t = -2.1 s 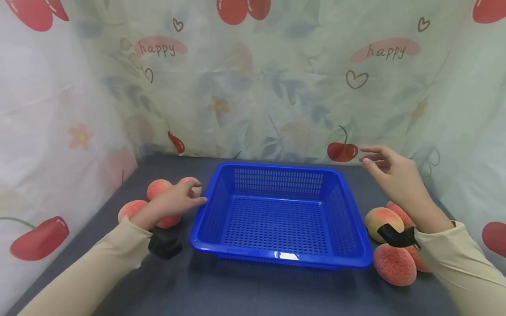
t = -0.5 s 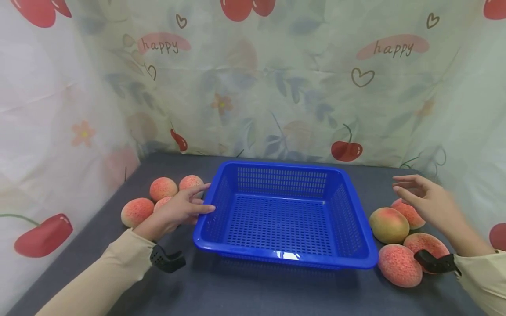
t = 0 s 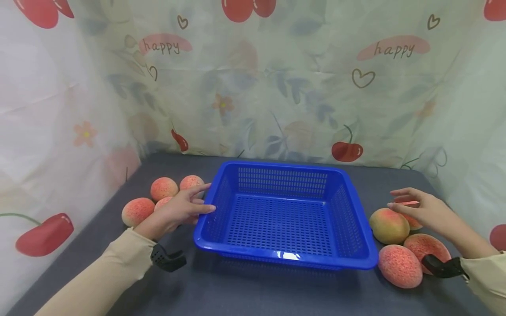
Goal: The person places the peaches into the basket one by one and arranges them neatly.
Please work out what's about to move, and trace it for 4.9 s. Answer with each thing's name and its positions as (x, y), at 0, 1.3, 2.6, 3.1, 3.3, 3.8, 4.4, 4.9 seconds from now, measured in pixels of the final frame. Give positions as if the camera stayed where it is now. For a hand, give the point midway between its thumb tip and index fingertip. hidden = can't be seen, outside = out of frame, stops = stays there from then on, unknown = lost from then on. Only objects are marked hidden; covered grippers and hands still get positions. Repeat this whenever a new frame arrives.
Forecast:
yellow-green peach with red blush: (389, 226) (388, 225) (386, 196) (382, 170) (375, 161) (345, 148) (304, 152) (275, 165)
right hand: (384, 199) (381, 219) (378, 189) (375, 162) (369, 154) (339, 142) (299, 146) (272, 160)

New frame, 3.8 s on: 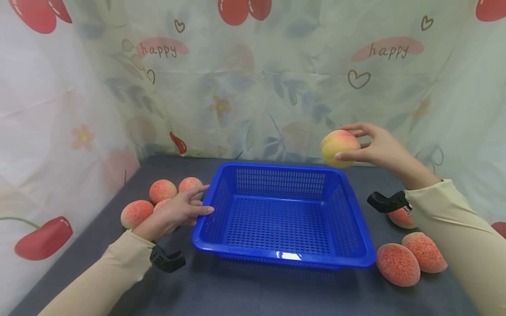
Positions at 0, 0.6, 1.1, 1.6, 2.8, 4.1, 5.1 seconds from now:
yellow-green peach with red blush: (341, 148) (300, 152) (272, 166) (259, 176) (247, 195) (245, 199) (245, 199)
right hand: (335, 143) (296, 147) (269, 161) (256, 171) (243, 189) (241, 195) (244, 187)

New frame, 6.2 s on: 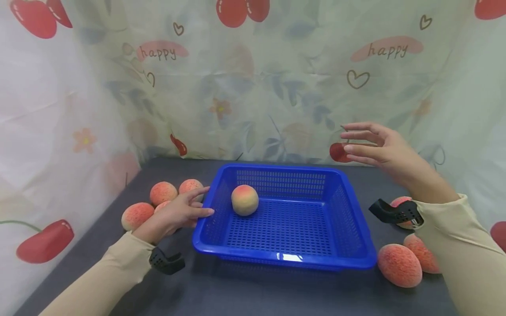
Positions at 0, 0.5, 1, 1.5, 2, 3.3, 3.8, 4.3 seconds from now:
speckled pink peach: (424, 254) (424, 254) (424, 254) (424, 254) (424, 254) (427, 253) (431, 247) (425, 222)
right hand: (341, 139) (390, 159) (413, 196) (424, 220) (420, 235) (417, 240) (423, 235) (416, 211)

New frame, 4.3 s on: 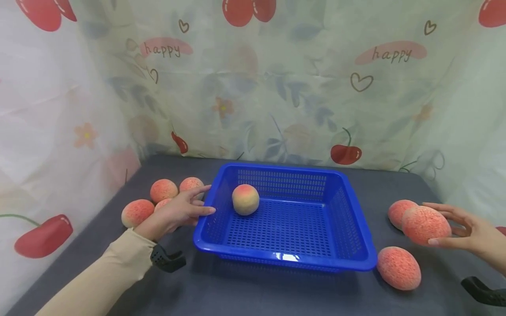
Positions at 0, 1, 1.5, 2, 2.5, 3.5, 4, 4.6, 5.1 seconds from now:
speckled pink peach: (426, 226) (364, 171) (333, 160) (308, 159) (288, 163) (273, 188) (273, 194) (273, 198) (273, 199)
right hand: (416, 215) (359, 167) (330, 158) (307, 156) (287, 161) (272, 184) (272, 190) (272, 193) (272, 195)

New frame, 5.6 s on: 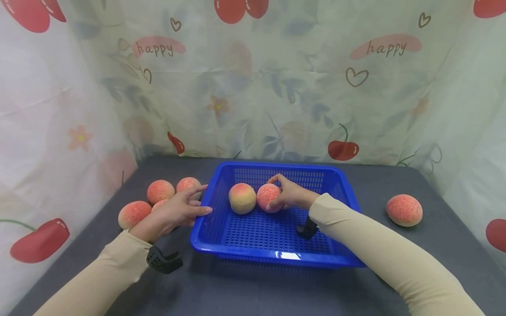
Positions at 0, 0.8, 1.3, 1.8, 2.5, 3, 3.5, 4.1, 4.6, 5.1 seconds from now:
right hand: (269, 195) (268, 195) (268, 195) (271, 191) (276, 187) (280, 178) (299, 169) (338, 163) (368, 171) (380, 203)

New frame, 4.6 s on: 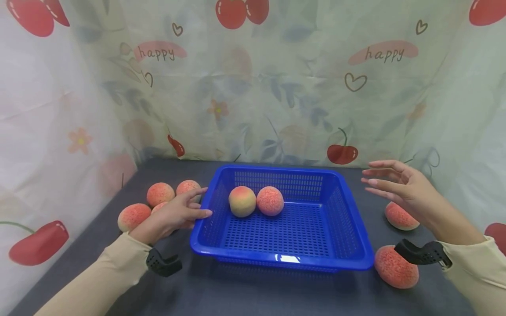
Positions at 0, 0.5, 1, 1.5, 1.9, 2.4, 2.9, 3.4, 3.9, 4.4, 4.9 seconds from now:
speckled pink peach: (396, 267) (396, 267) (396, 267) (396, 267) (396, 267) (395, 266) (395, 266) (399, 253) (406, 229) (393, 204) (363, 179)
right hand: (366, 175) (379, 206) (390, 231) (389, 245) (386, 250) (386, 255) (385, 254) (389, 242) (396, 221) (386, 196) (359, 175)

